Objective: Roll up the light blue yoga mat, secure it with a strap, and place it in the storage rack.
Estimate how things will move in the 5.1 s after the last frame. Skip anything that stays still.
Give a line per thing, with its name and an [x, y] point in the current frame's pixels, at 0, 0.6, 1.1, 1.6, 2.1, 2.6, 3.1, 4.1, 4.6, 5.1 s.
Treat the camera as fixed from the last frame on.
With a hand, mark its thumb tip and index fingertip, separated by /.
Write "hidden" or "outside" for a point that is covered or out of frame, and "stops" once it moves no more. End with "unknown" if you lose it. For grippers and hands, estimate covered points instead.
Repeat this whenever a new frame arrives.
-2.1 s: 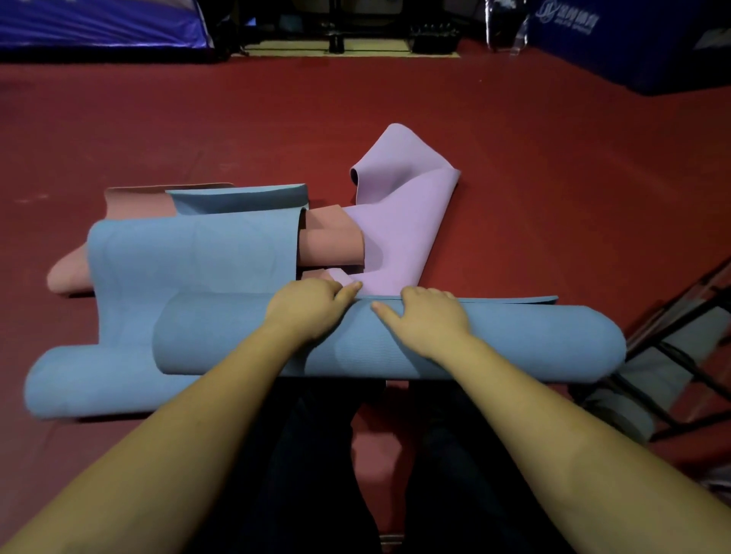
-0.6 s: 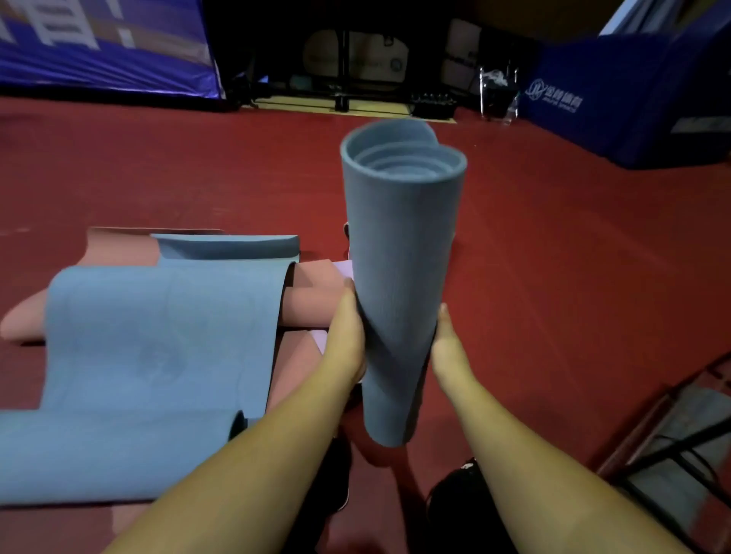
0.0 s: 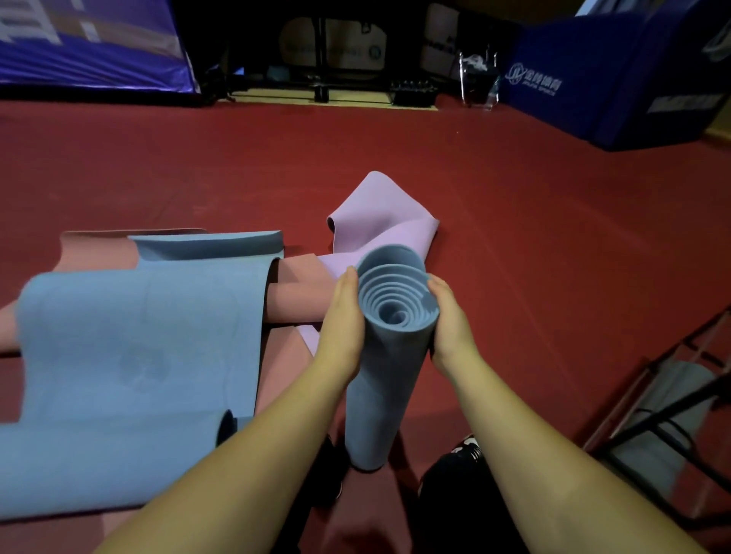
light blue yoga mat: [388, 366] [383, 372] [399, 363] [390, 377] [384, 380] [439, 384] [561, 444] [574, 450] [581, 453] [506, 441]
black elastic strap: hidden hidden hidden hidden hidden hidden [637, 534] [609, 539] [600, 540] [622, 455]
left hand: [362, 262]/[380, 270] [356, 278]/[361, 266] [372, 269]/[389, 264] [370, 278]/[376, 275] [377, 300]/[379, 291] [486, 334]/[469, 314] [622, 413]/[620, 390] unknown
right hand: [422, 278]/[412, 272] [417, 285]/[403, 285] [435, 278]/[422, 276] [416, 292]/[409, 286] [418, 304]/[408, 305] [512, 327]/[493, 331] [638, 420]/[605, 414] outside outside [635, 455]/[634, 445]

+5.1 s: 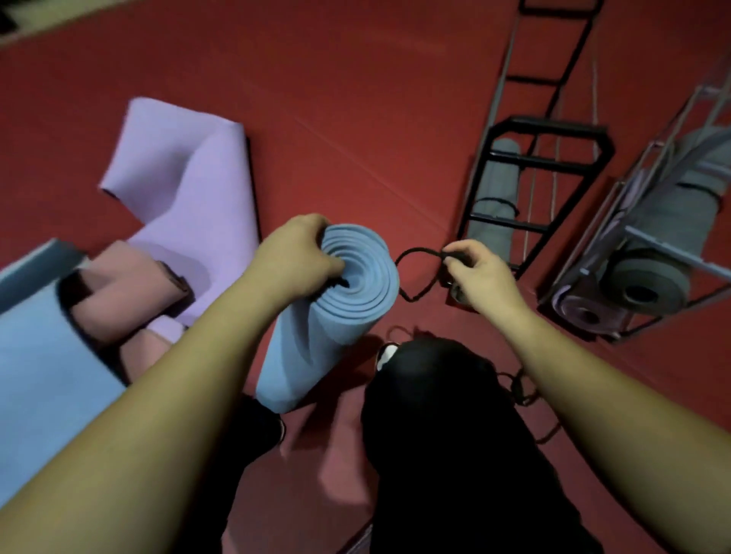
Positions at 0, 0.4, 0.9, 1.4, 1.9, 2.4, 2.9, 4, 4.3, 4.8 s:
light blue yoga mat: [322, 326] [225, 412] [205, 429] [185, 397] [191, 373] [187, 367] [185, 370] [171, 365] [198, 350] [159, 355]
black elastic strap: [423, 268] [216, 279] [75, 340] [74, 351] [99, 321] [119, 286] [55, 280] [97, 342] [131, 356] [112, 378]
left hand: [336, 269]/[330, 244] [200, 359]/[193, 306] [186, 373]/[133, 278] [130, 325]/[99, 295] [119, 298]/[100, 262] [130, 298]/[110, 263] [124, 305]/[110, 269] [77, 254]/[102, 254] [84, 297]/[125, 288] [15, 283]/[72, 258]
right hand: [443, 257]/[438, 249] [295, 233]/[288, 223] [171, 293]/[150, 288] [220, 329]/[208, 329] [211, 296]/[238, 315] [236, 247]/[249, 278] [163, 203]/[225, 226] [170, 374]/[210, 364] [210, 355]/[233, 337] [197, 354]/[200, 346]

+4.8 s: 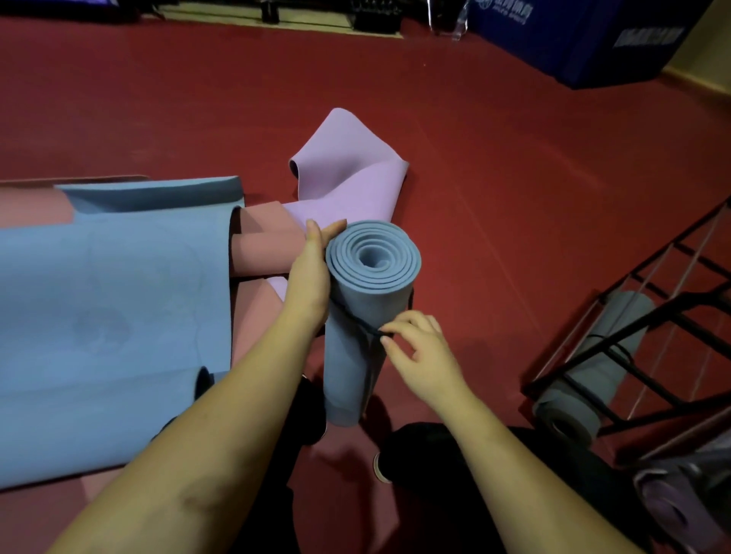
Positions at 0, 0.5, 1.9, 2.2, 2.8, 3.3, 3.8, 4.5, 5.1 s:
light blue yoga mat: [363, 322] [392, 326] [376, 288] [375, 286] [382, 277] [388, 270] [463, 309] [550, 425] [555, 433]
black elastic strap: [363, 326] [395, 334] [364, 340] [360, 352] [365, 340] [368, 332] [465, 277] [580, 400] [560, 416]
left hand: [320, 223]/[353, 224] [347, 251]/[383, 260] [338, 268]/[348, 277] [332, 297]/[346, 300] unknown
right hand: [386, 337]/[382, 331] [460, 278]/[449, 261] [402, 272]/[386, 283] [395, 311]/[384, 316] unknown

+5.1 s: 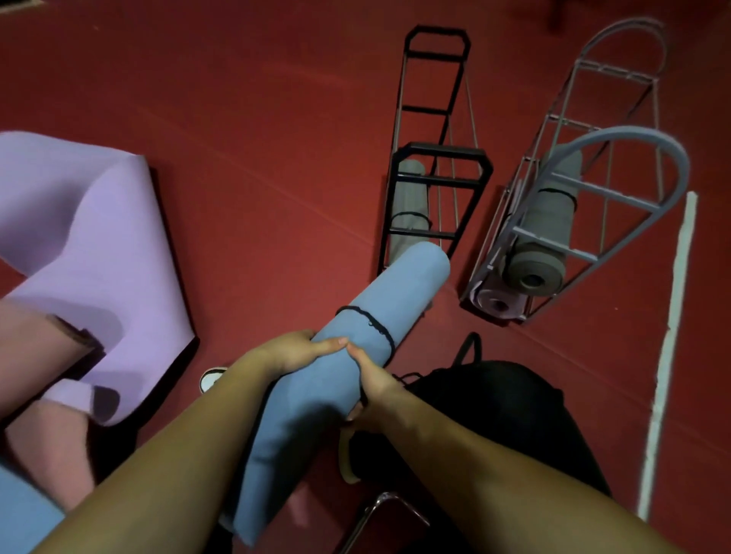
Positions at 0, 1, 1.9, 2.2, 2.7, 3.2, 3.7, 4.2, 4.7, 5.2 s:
light blue yoga mat: [343, 360] [406, 266] [420, 233] [424, 213] [422, 197] [420, 195] [397, 204] hidden hidden hidden
black elastic strap: [370, 321] [412, 253] [419, 215] [423, 193] [421, 176] [422, 176] hidden hidden hidden hidden
light blue yoga mat with printed emblem: [21, 508] [21, 508] [21, 508] [21, 508] [21, 508] [21, 508] [21, 508] [21, 508] outside outside
left hand: [352, 339]/[333, 346] [384, 330]/[367, 330] [416, 293]/[398, 291] [409, 259]/[384, 283] [413, 256]/[402, 267] [396, 263]/[398, 275] [224, 324]/[230, 338] outside outside outside
right hand: [339, 337]/[345, 387] [404, 271]/[416, 292] [413, 293]/[420, 291] [415, 260]/[422, 266] [418, 248]/[429, 253] [416, 261]/[431, 273] [272, 308]/[277, 317] outside/[9, 530] outside outside

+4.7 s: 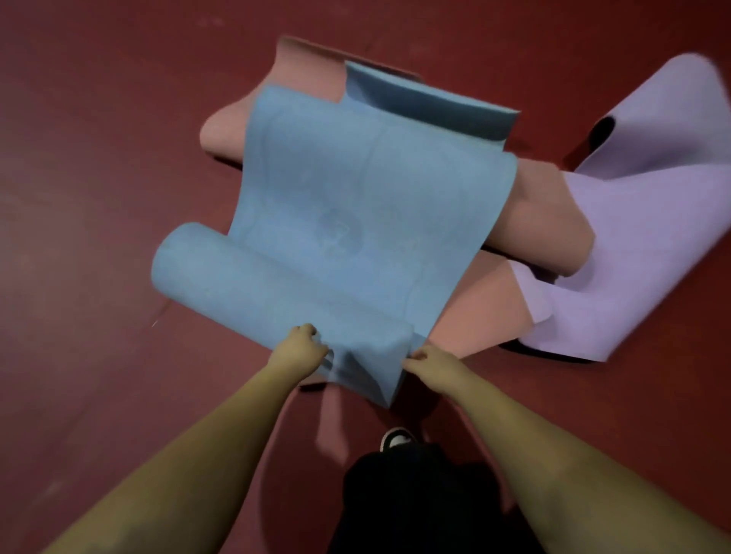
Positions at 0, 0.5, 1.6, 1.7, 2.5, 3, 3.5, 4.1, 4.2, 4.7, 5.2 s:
light blue yoga mat with printed emblem: [339, 236] [340, 235] [490, 240] [490, 236] [450, 259] [498, 281] [496, 288] [450, 307] [448, 315] [445, 311] [442, 309]
left hand: [326, 348]/[313, 336] [327, 322]/[310, 317] outside/[672, 353] outside outside outside outside outside outside outside outside
right hand: [401, 362]/[408, 372] [398, 316]/[396, 305] outside outside outside outside outside outside outside outside outside

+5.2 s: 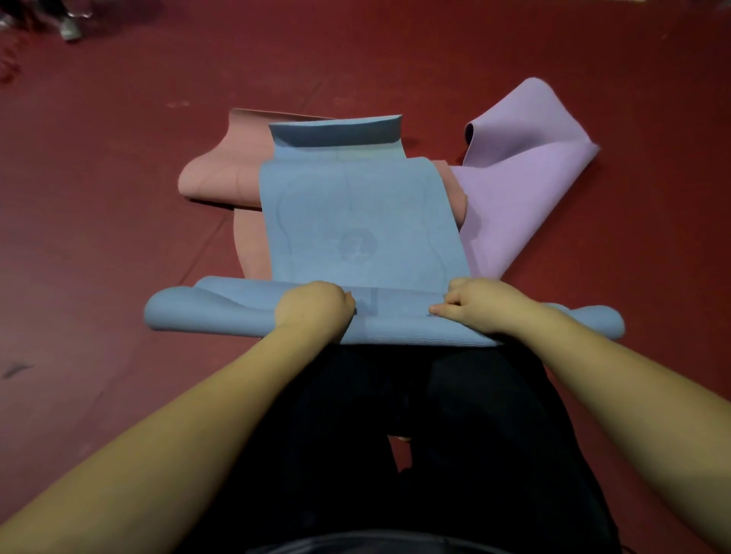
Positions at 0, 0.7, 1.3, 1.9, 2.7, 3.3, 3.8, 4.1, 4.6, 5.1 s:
left hand: [339, 292]/[330, 309] [330, 285]/[312, 303] [273, 288]/[261, 289] [295, 284]/[281, 305] [299, 275]/[288, 304] [304, 232]/[289, 242] [305, 263]/[289, 280] [318, 275]/[297, 298] [314, 259]/[302, 281] [321, 266]/[301, 282]
right hand: [430, 307]/[450, 320] [453, 307]/[474, 321] [461, 287]/[465, 299] [447, 288]/[476, 303] [446, 278]/[476, 291] [463, 248]/[470, 263] [442, 279]/[457, 286] [442, 277]/[455, 281] [454, 280]/[478, 294] [447, 258]/[461, 280]

